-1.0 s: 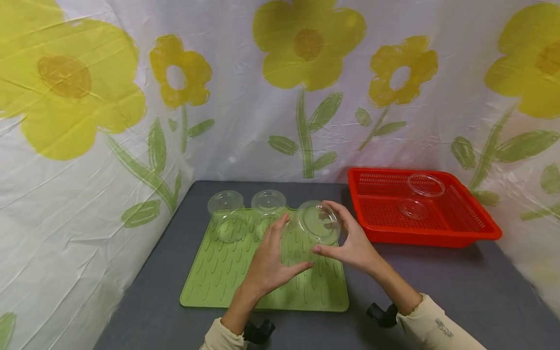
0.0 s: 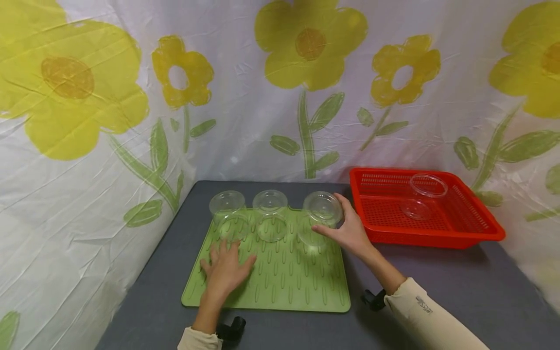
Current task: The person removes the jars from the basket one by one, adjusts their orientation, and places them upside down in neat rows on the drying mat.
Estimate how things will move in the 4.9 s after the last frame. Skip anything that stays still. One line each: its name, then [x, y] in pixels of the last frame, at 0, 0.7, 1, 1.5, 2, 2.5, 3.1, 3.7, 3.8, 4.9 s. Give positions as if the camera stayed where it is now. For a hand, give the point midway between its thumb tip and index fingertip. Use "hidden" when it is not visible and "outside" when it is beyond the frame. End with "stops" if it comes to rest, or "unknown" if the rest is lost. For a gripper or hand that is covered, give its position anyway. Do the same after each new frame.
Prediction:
right hand: [319, 209] [314, 207] [312, 205] [311, 206] [311, 206] [312, 207] [315, 203] [337, 188] [343, 186] [407, 173]

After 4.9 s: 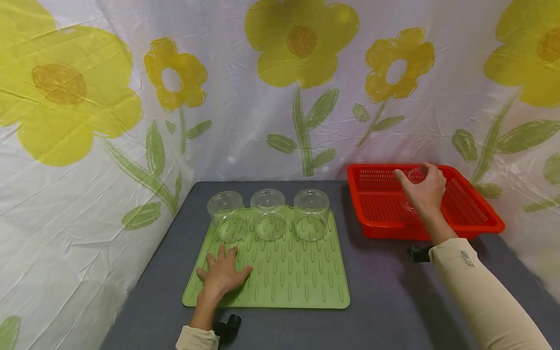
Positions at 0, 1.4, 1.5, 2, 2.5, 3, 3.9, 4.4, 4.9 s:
clear plastic jar: [421, 191] [421, 191] [421, 191] [421, 191] [419, 191] [418, 191] [419, 184] [413, 182] [407, 184]
right hand: [404, 168] [429, 180] [430, 180] [426, 181] [422, 185] [419, 186] [417, 176] [412, 177] [408, 174]

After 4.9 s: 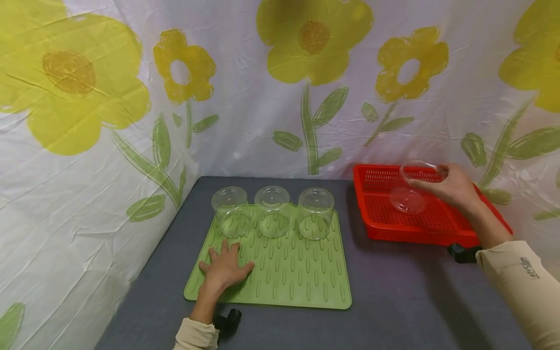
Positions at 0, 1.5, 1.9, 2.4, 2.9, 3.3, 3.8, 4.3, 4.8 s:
clear plastic jar: [415, 187] [402, 187] [389, 192] [370, 204] [342, 220] [334, 222] [325, 224] [318, 216] [320, 220]
left hand: [240, 252] [247, 245] [260, 227] [298, 213] [323, 212] [325, 215] [315, 216] [302, 209] [301, 210]
right hand: [416, 176] [404, 173] [390, 179] [371, 193] [341, 210] [332, 215] [327, 213] [328, 216] [323, 222]

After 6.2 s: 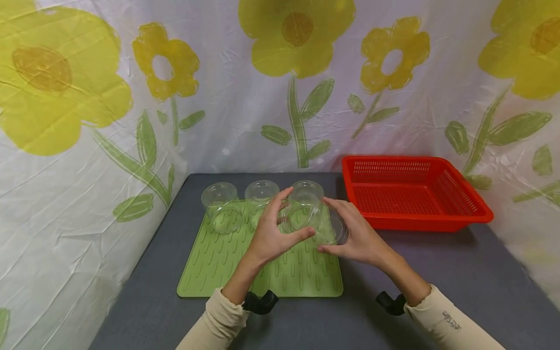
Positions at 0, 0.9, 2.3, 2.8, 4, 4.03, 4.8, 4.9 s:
clear plastic jar: [313, 221] [315, 228] [319, 220] [320, 220] [317, 228] [316, 228] [315, 234] [315, 234]
left hand: [299, 207] [306, 214] [293, 210] [293, 211] [303, 223] [304, 224] [314, 236] [315, 236]
right hand: [315, 224] [315, 230] [330, 210] [331, 208] [320, 220] [319, 221] [312, 227] [311, 227]

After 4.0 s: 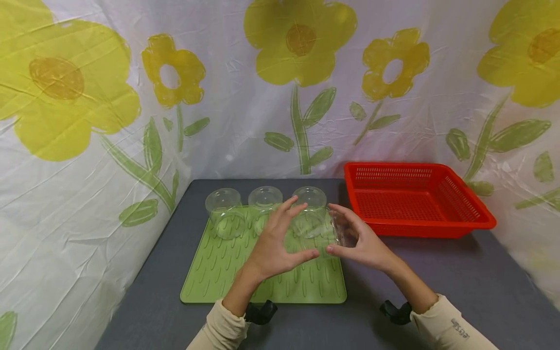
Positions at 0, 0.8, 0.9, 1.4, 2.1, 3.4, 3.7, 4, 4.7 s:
clear plastic jar: [319, 232] [318, 239] [319, 239] [317, 239] [320, 235] [322, 238] [318, 240] [313, 243] [293, 246]
left hand: [308, 228] [317, 241] [318, 241] [318, 239] [310, 228] [233, 234] [207, 234] [201, 237] [204, 246]
right hand: [322, 225] [315, 232] [314, 231] [313, 231] [320, 226] [324, 230] [321, 231] [315, 233] [292, 236]

